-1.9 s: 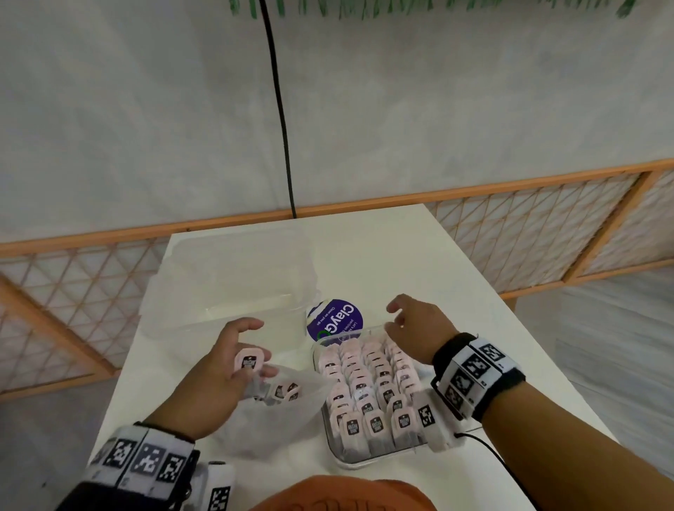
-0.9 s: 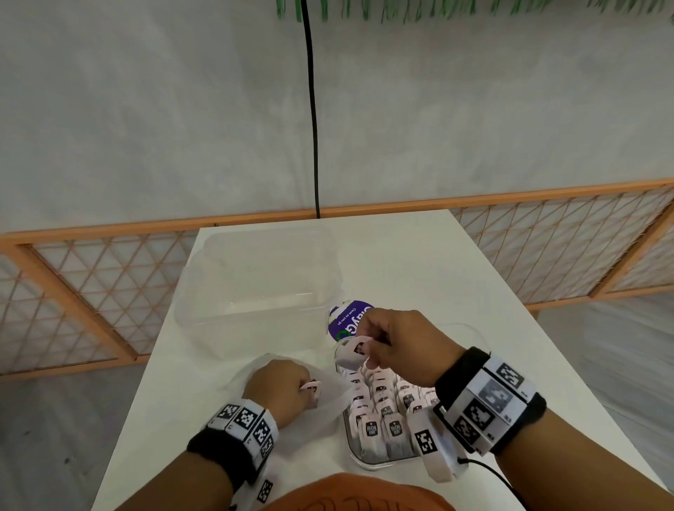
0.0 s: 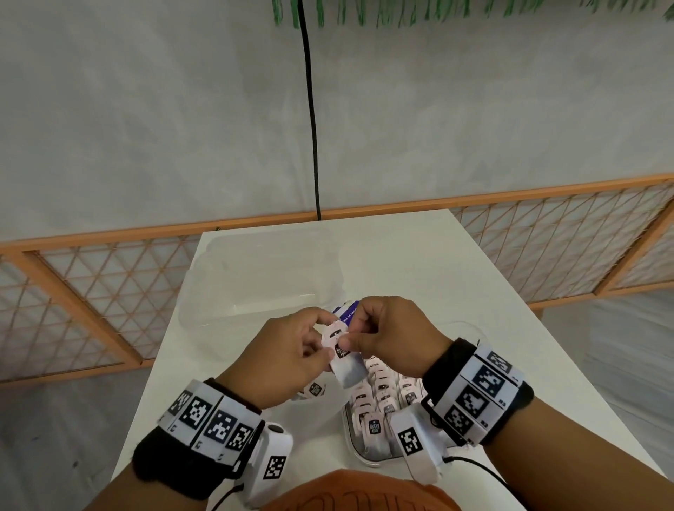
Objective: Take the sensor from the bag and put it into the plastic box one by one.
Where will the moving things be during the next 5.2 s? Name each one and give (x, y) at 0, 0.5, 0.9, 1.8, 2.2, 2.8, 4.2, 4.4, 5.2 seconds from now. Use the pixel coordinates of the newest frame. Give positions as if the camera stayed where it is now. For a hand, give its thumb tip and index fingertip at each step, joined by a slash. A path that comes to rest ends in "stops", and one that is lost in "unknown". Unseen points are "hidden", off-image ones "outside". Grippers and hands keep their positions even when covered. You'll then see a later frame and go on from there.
translucent plastic bag: (311, 413) (311, 413) (311, 413) (311, 413) (301, 408) (306, 410) (296, 403) stops
small pink-white sensor packet: (348, 361) (432, 334) (457, 375) (450, 375) hidden hidden hidden hidden hidden
small pink-white sensor packet: (335, 335) (429, 319) (453, 360) (444, 363) hidden hidden hidden hidden hidden
small pink-white sensor packet: hidden hidden hidden hidden hidden (311, 397) (301, 314) (308, 309) (329, 311)
small pink-white sensor packet: hidden hidden hidden hidden hidden hidden (318, 334) (320, 328) (332, 332)
left hand: (334, 348)/(344, 322) (332, 351)/(330, 300) (328, 371)/(324, 324) (307, 376)/(306, 330) (283, 380)/(298, 378) (319, 396)/(306, 386) (295, 315)/(283, 305) (301, 313)/(287, 291) (323, 322)/(310, 272)
right hand: (337, 341)/(353, 337) (435, 329)/(442, 336) (464, 379)/(475, 369) (451, 378)/(464, 373) (416, 338)/(417, 339) (349, 403)/(345, 403) (317, 330)/(337, 330) (316, 322)/(338, 320) (334, 320)/(336, 320)

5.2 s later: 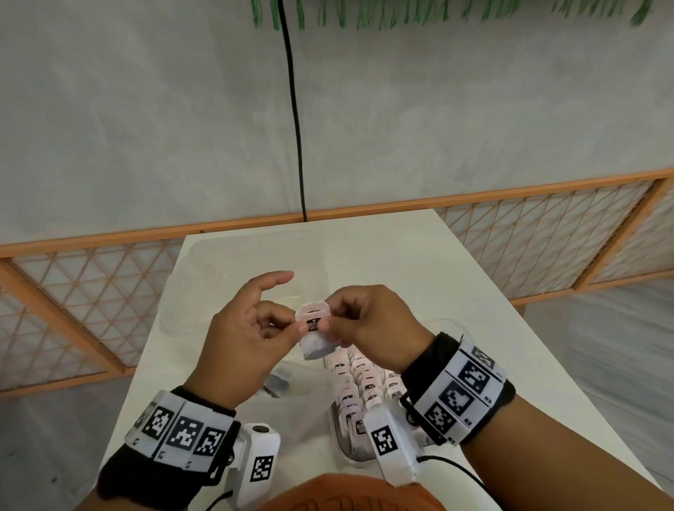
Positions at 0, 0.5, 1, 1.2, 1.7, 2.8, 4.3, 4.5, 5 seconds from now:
translucent plastic bag: (286, 400) (286, 400) (286, 400) (286, 400) (286, 400) (285, 409) (283, 422) (283, 418) (275, 412)
small pink-white sensor packet: (312, 313) (445, 351) (440, 375) (438, 374) (444, 382) hidden hidden hidden hidden
small pink-white sensor packet: (315, 334) (449, 367) (445, 390) (442, 389) (449, 399) hidden hidden hidden hidden
left hand: (306, 324)/(291, 274) (275, 378)/(277, 366) (265, 383)/(267, 371) (266, 385)/(268, 372) (265, 388)/(265, 378) (269, 398)/(270, 387) (300, 423)/(305, 405) (290, 418)/(291, 420) (290, 358)/(295, 360)
right hand: (317, 321)/(320, 322) (458, 362)/(456, 360) (460, 396)/(461, 375) (454, 395)/(455, 376) (457, 386)/(465, 383) (345, 384)/(332, 382) (365, 420)/(350, 411) (361, 423)/(348, 412) (298, 362)/(302, 361)

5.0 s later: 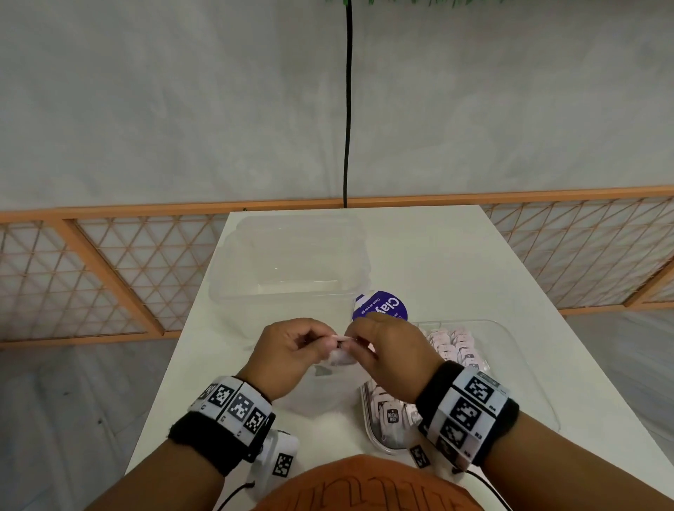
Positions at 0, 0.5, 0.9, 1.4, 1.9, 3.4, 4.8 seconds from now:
small pink-white sensor packet: (340, 351) (368, 345) (376, 343) (362, 340) (357, 330) (368, 316) (492, 410)
small pink-white sensor packet: hidden hidden (315, 358) (342, 300) (336, 300) (365, 292) (488, 394)
left hand: (332, 339)/(338, 341) (321, 374)/(308, 366) (311, 333)/(307, 343) (325, 310)/(315, 298) (354, 326)/(350, 294) (363, 282)/(360, 285) (316, 368)/(316, 357)
right hand: (342, 343)/(344, 343) (369, 330)/(375, 338) (377, 336)/(387, 343) (366, 329)/(372, 330) (356, 316)/(359, 314) (366, 297)/(387, 298) (510, 419)/(517, 417)

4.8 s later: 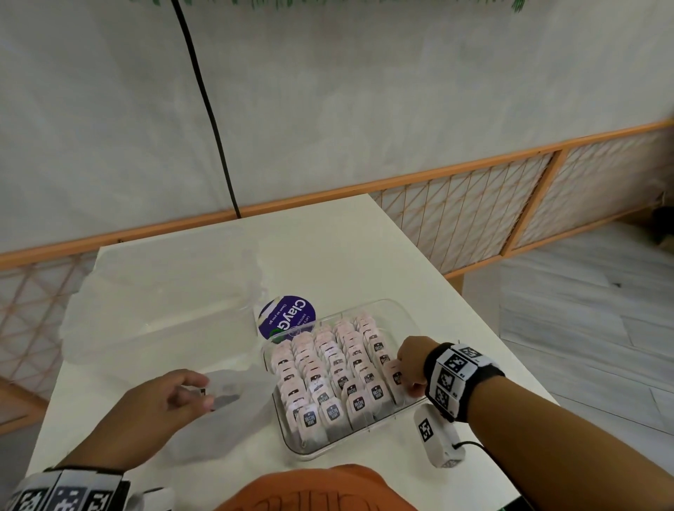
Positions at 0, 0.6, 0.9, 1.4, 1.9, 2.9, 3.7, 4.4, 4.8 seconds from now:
translucent plastic bag: (219, 417) (219, 417) (219, 417) (219, 413) (220, 413) (218, 413) (228, 410) (212, 380) (212, 380)
small pink-white sensor packet: hidden hidden hidden hidden hidden hidden hidden (207, 371) (262, 334)
left hand: (212, 400)/(211, 389) (206, 402)/(205, 392) (210, 397)/(203, 389) (202, 410)/(203, 410) (204, 414)/(206, 408) (204, 414)/(204, 409) (233, 404)/(233, 378) (194, 365)/(202, 371) (235, 335)/(248, 334)
right hand: (412, 385)/(417, 380) (415, 376)/(420, 376) (404, 373)/(413, 376) (400, 373)/(411, 373) (398, 386)/(405, 378) (397, 381)/(406, 374) (294, 361)/(290, 347) (267, 359)/(258, 344) (262, 323)/(264, 326)

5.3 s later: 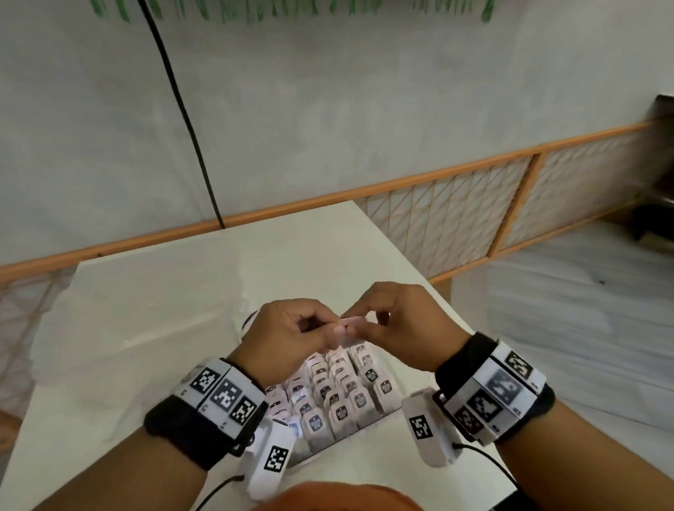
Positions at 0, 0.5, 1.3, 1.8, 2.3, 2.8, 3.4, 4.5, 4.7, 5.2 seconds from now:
small pink-white sensor packet: (350, 328) (390, 391) (381, 395) (380, 394) (375, 392) (375, 394) (381, 392) stops
left hand: (343, 329)/(341, 330) (366, 369)/(373, 370) (363, 373)/(371, 358) (368, 371)/(376, 364) (362, 357)/(369, 353) (364, 359)/(367, 355) (375, 351)/(364, 363) (338, 324)/(362, 314) (321, 322)/(343, 322) (146, 416)/(170, 393)
right hand: (339, 326)/(341, 327) (402, 376)/(391, 381) (390, 391)/(400, 387) (389, 388)/(400, 387) (384, 379)/(389, 381) (381, 398)/(391, 390) (393, 387)/(388, 369) (388, 361)/(382, 344) (386, 373)/(380, 365) (381, 367)/(380, 359)

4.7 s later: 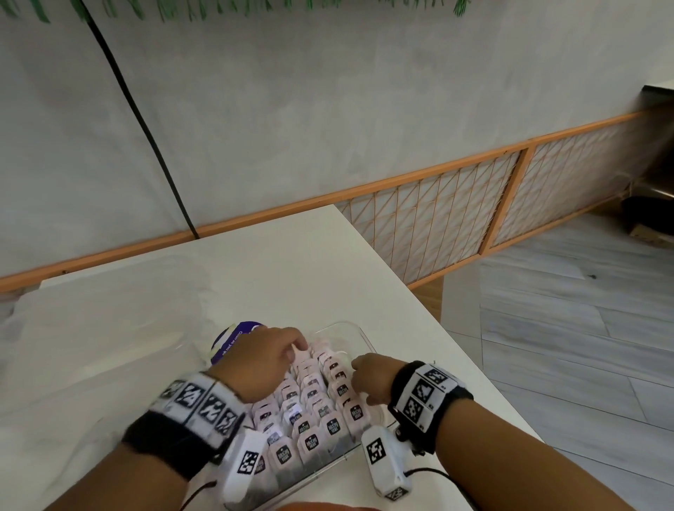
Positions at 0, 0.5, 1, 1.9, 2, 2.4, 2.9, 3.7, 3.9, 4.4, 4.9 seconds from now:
translucent plastic bag: (100, 448) (100, 448) (100, 448) (108, 474) (107, 461) (119, 471) (164, 466) (97, 494) stops
small pink-white sensor packet: hidden hidden hidden hidden hidden hidden hidden (115, 415) (154, 395) (134, 409) (99, 423)
small pink-white sensor packet: hidden hidden hidden hidden hidden hidden hidden (54, 431) (75, 421) (77, 402) (81, 379)
left hand: (287, 347)/(312, 346) (71, 477)/(107, 443) (64, 476)/(63, 470) (85, 473)/(98, 415) (74, 489)/(95, 438) (107, 490)/(109, 467) (169, 475)/(177, 442) (101, 449)/(94, 403) (102, 436)/(81, 411) (86, 390)/(69, 396) (79, 365)/(60, 388)
right hand: (361, 397)/(356, 386) (357, 389)/(357, 379) (298, 354)/(289, 330) (168, 459)/(152, 406) (163, 470)/(145, 393) (162, 466)/(138, 451) (204, 445)/(189, 435) (114, 430)/(115, 401) (148, 390)/(149, 393) (133, 395)/(141, 396) (92, 407)/(112, 403)

